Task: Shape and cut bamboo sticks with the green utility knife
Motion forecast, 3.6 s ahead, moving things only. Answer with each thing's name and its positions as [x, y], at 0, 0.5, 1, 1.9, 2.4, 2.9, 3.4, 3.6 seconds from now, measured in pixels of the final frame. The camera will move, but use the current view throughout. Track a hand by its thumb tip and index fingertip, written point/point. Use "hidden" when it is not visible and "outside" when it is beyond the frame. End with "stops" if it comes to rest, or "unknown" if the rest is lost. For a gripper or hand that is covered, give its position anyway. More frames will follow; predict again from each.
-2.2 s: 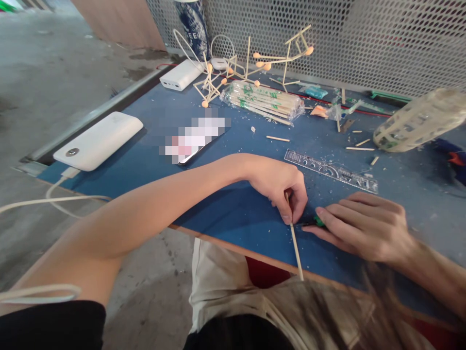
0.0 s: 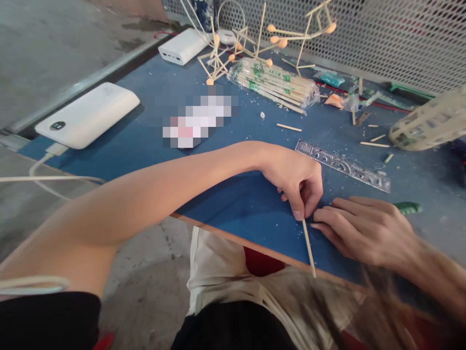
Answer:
right hand: [321, 222]/[323, 222] [322, 223]/[329, 233] [322, 223]/[330, 232] [322, 222]/[329, 230] [319, 225]/[329, 236] stops

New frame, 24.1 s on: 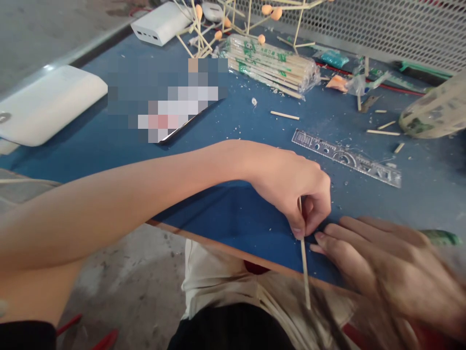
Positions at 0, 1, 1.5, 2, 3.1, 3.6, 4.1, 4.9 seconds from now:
green utility knife: hidden hidden [438, 236] [443, 241] hidden [445, 245] [438, 237] [441, 241]

